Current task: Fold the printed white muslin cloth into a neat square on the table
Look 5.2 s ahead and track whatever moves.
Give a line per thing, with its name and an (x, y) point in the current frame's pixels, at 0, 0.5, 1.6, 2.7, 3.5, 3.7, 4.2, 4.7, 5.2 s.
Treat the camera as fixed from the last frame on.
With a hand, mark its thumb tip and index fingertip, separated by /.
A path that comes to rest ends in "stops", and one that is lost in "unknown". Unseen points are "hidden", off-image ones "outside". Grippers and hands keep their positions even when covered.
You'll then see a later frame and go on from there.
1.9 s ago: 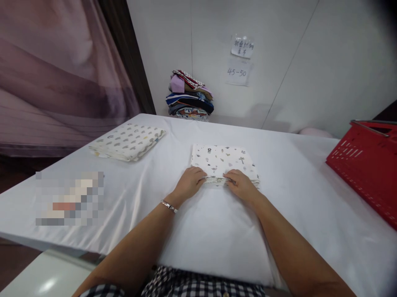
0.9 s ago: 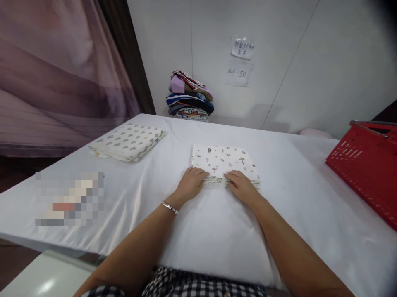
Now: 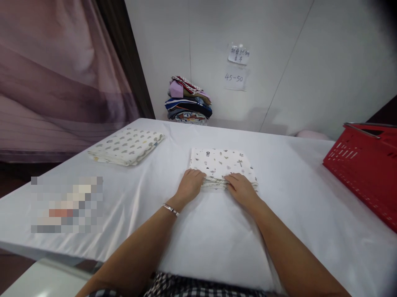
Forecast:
left hand: (203, 179)/(206, 178) (203, 178)/(206, 177) (200, 185)/(204, 184) (189, 185)/(186, 186) (187, 181)/(186, 187) stops
right hand: (229, 184)/(223, 179) (232, 181)/(226, 178) (232, 185)/(225, 182) (226, 186)/(222, 181) (194, 181)/(192, 184) (194, 181)/(192, 183) (191, 183)/(192, 184) (191, 181)/(192, 183) (193, 179)/(192, 183)

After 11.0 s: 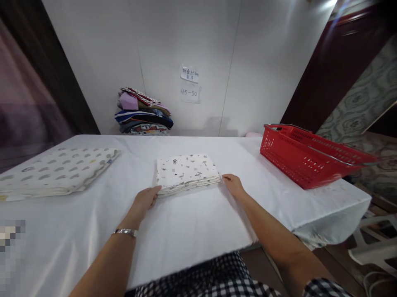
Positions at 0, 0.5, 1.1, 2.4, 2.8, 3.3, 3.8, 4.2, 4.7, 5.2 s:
left hand: (162, 186)/(156, 195) (162, 186)/(156, 195) (162, 188)/(156, 196) (162, 189)/(159, 196) (161, 188)/(155, 185) (188, 185)/(188, 187) (187, 182)/(187, 185) (187, 185)/(188, 188) (185, 186)/(185, 186) (183, 184)/(180, 189)
right hand: (224, 178)/(221, 178) (221, 178)/(217, 177) (223, 179)/(221, 179) (222, 180)/(220, 179) (221, 180)/(219, 175) (213, 180)/(209, 181) (215, 176)/(211, 179) (213, 180)/(211, 181) (222, 178)/(218, 177) (219, 176)/(222, 181)

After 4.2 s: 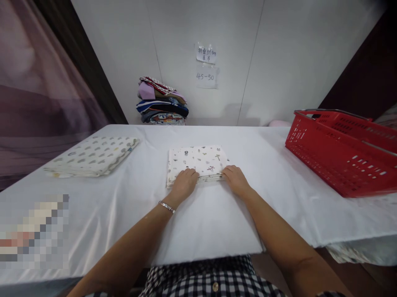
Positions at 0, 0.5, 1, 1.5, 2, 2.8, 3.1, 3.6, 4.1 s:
left hand: (195, 178)/(196, 180) (192, 178)/(193, 178) (190, 176)/(188, 181) (177, 177)/(175, 184) (169, 181)/(172, 178) (172, 168)/(170, 170) (170, 167)/(169, 171) (171, 162)/(170, 167) (173, 161)/(169, 161)
right hand: (223, 174)/(221, 175) (233, 174)/(229, 171) (230, 170)/(233, 176) (231, 173)/(232, 176) (223, 180)/(218, 173) (222, 181)/(218, 173) (223, 181)/(218, 173) (223, 181)/(218, 173) (214, 165)/(212, 157)

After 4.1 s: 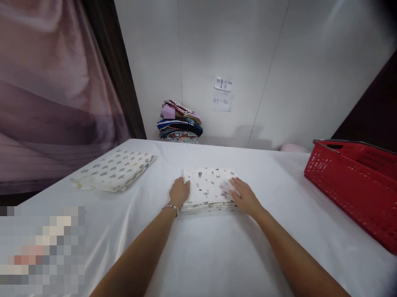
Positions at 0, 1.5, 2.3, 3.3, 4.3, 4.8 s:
folded white muslin cloth with small print: (211, 187) (236, 202) stops
left hand: (188, 182)/(184, 181) (209, 197)/(204, 192) (199, 186)/(198, 181) (201, 187)/(203, 178) (200, 185)/(203, 183) (200, 185)/(203, 185)
right hand: (230, 192)/(228, 182) (259, 196)/(261, 184) (212, 198)/(211, 188) (208, 224)/(201, 208) (203, 229)/(199, 210) (212, 209)/(209, 195)

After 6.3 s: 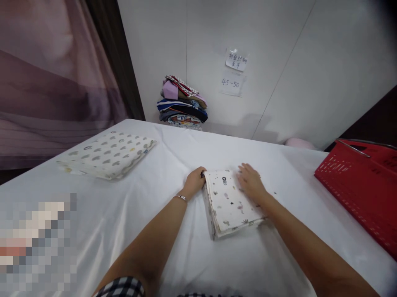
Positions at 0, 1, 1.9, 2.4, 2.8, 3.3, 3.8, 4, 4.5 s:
folded white muslin cloth with small print: (238, 199) (242, 198) (226, 191) stops
left hand: (204, 178)/(208, 174) (203, 176)/(207, 173) (217, 217)/(218, 209) (215, 222)/(219, 216) (219, 225)/(219, 218) (236, 210)/(235, 211) (235, 205)/(232, 209) (234, 204)/(233, 206) (237, 208)/(235, 210)
right hand: (239, 175)/(238, 167) (217, 238)/(212, 216) (248, 209)/(242, 198) (263, 195)/(265, 199) (268, 195)/(267, 197) (267, 202)/(261, 197) (264, 201)/(256, 196) (262, 200)/(255, 195) (265, 200)/(258, 196)

